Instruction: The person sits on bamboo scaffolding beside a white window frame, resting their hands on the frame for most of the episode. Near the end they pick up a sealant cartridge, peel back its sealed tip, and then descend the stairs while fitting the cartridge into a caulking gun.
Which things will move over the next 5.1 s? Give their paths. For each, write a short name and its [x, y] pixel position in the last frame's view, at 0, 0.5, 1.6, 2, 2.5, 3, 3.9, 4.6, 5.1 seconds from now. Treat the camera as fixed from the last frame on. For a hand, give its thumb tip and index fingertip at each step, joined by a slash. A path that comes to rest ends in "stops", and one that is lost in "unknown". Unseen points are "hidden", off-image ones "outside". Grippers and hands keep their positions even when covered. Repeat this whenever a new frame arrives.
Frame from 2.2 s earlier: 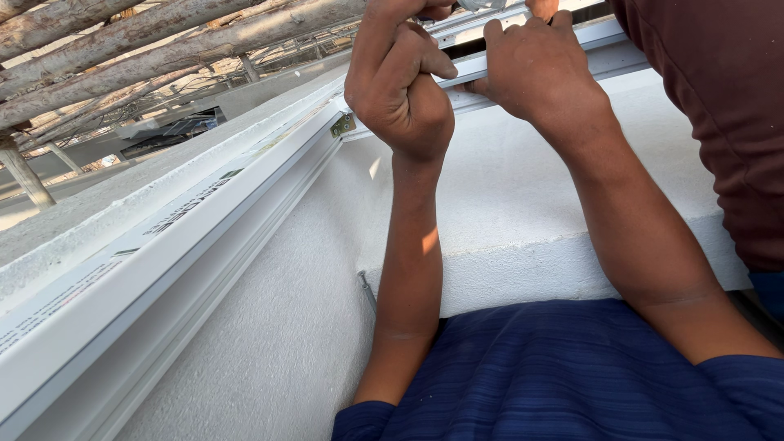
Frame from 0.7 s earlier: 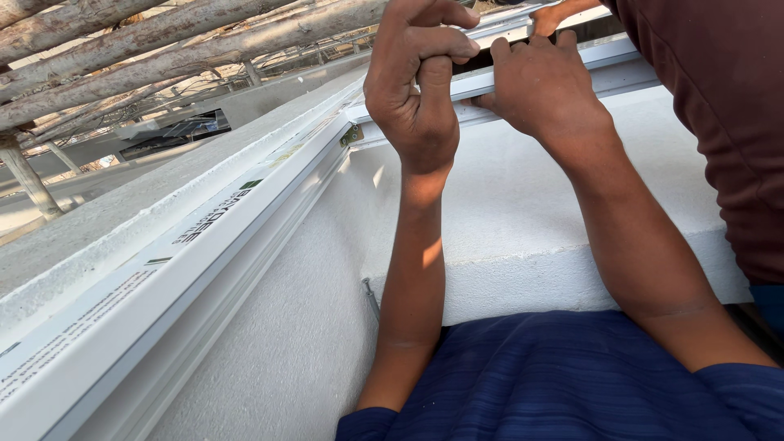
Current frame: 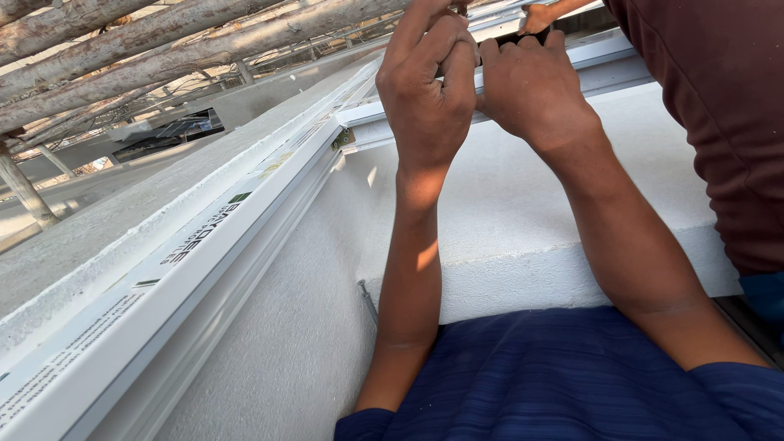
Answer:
left hand: [457, 37]/[470, 39] [462, 42]/[467, 27] [466, 73]/[468, 62] [466, 79]/[465, 63] [461, 79]/[463, 58] [470, 82]/[466, 58] [456, 69]/[456, 64] [465, 62]/[466, 56] [468, 61]/[473, 55]
right hand: [486, 84]/[500, 62] [480, 85]/[500, 72] [491, 88]/[491, 55] [485, 99]/[492, 65] [482, 95]/[490, 72] [486, 95]/[494, 58] [469, 95]/[503, 61] [482, 76]/[491, 53] [482, 84]/[494, 57]

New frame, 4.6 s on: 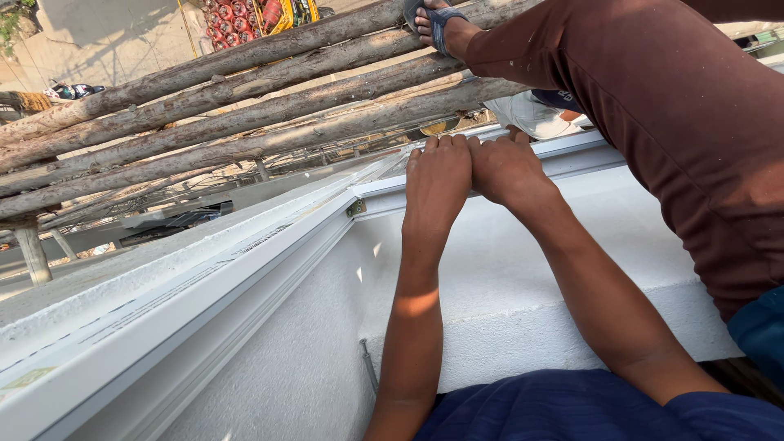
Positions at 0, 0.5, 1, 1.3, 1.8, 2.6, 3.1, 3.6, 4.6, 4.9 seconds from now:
left hand: [456, 158]/[457, 153] [458, 156]/[462, 152] [457, 158]/[460, 152] [457, 159]/[460, 154] [457, 161]/[461, 158] [461, 165]/[467, 151] [465, 159]/[465, 153] [464, 157]/[467, 151] [444, 160]/[452, 156] [419, 161]/[426, 150]
right hand: [470, 170]/[477, 154] [471, 176]/[480, 157] [469, 172]/[476, 153] [468, 169]/[477, 153] [468, 167]/[475, 152] [470, 178]/[478, 158] [471, 177]/[480, 157] [470, 175]/[479, 155] [460, 187]/[480, 160] [455, 184]/[483, 164]

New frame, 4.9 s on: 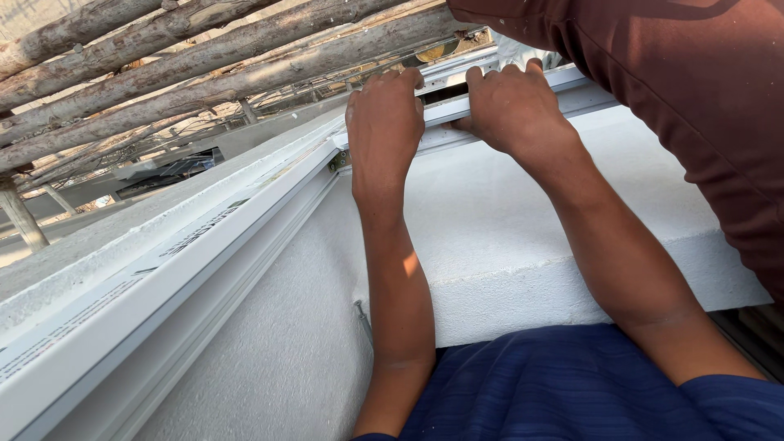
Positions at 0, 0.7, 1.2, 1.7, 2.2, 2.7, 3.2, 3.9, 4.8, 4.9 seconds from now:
left hand: [410, 97]/[418, 82] [419, 98]/[432, 82] [423, 103]/[437, 89] [427, 105]/[440, 90] [470, 101]/[471, 79] [472, 99]/[473, 81] [468, 94]/[470, 93] [467, 58]/[470, 57] [464, 83]/[461, 80] [464, 80]/[453, 89]
right hand: [453, 122]/[486, 95] [455, 125]/[488, 96] [462, 126]/[488, 89] [464, 125]/[487, 88] [480, 113]/[486, 95] [487, 104]/[494, 88] [478, 102]/[488, 83] [471, 92]/[480, 70] [476, 100]/[498, 57] [518, 91]/[549, 31]

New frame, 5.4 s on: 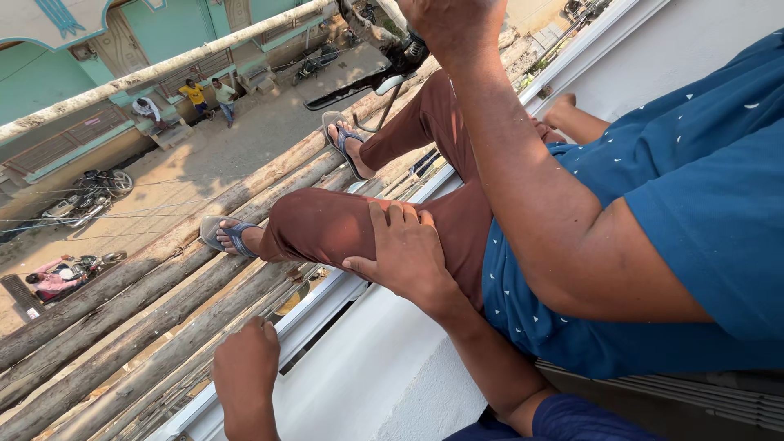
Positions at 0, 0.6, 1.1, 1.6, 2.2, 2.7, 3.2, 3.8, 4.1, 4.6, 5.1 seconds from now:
left hand: [266, 326]/[261, 335] [271, 329]/[265, 339] [279, 340]/[274, 352] [277, 343]/[274, 359] [275, 343]/[275, 360] [275, 345]/[275, 361] [274, 343]/[277, 357] [307, 345]/[293, 343] [294, 345]/[293, 342] [285, 331]/[287, 330] [284, 331]/[290, 336]
right hand: [347, 262]/[377, 202] [374, 254]/[407, 208] [388, 279]/[415, 227] [397, 113]/[339, 84] [415, 128]/[364, 97] [422, 106]/[365, 65] [416, 78]/[353, 24] [461, 206]/[421, 178] [437, 149]/[380, 126] [403, 76]/[352, 54] [410, 39]/[379, 32]

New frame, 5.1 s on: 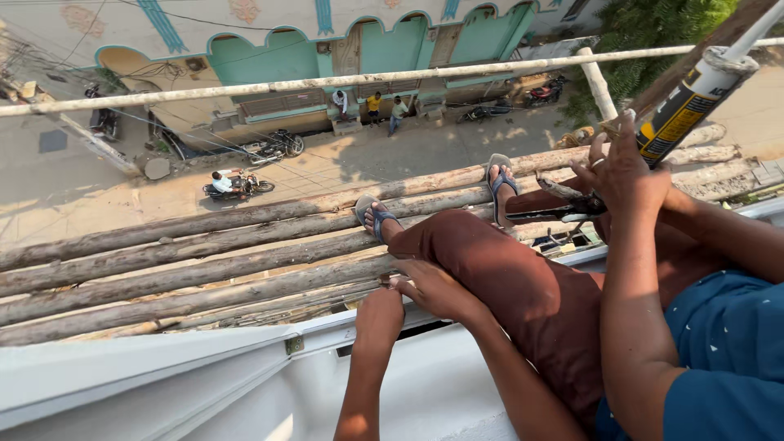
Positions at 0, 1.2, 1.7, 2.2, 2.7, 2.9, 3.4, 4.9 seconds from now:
right hand: [613, 124]/[587, 111] [408, 286]/[424, 298] [408, 288]/[425, 299] [407, 288]/[426, 299] [408, 289]/[425, 298] [410, 288]/[428, 298] [409, 291]/[426, 300] [404, 291]/[425, 305]

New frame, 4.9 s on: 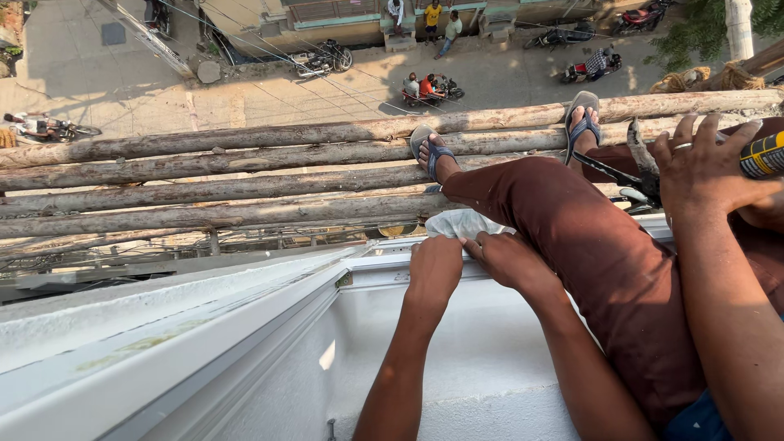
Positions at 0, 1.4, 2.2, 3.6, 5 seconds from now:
caulking gun with white-smeared sealant cartridge: hidden [459, 314] [453, 335] [492, 310] [482, 299]
left hand: [454, 248]/[452, 257] [459, 267]/[449, 261] [438, 266]/[435, 259] [437, 267]/[431, 258] [430, 308]/[405, 291]
right hand: [465, 240]/[484, 257] [464, 241]/[481, 255] [485, 361]/[434, 339] [483, 329]/[486, 291] [472, 314]/[479, 281]

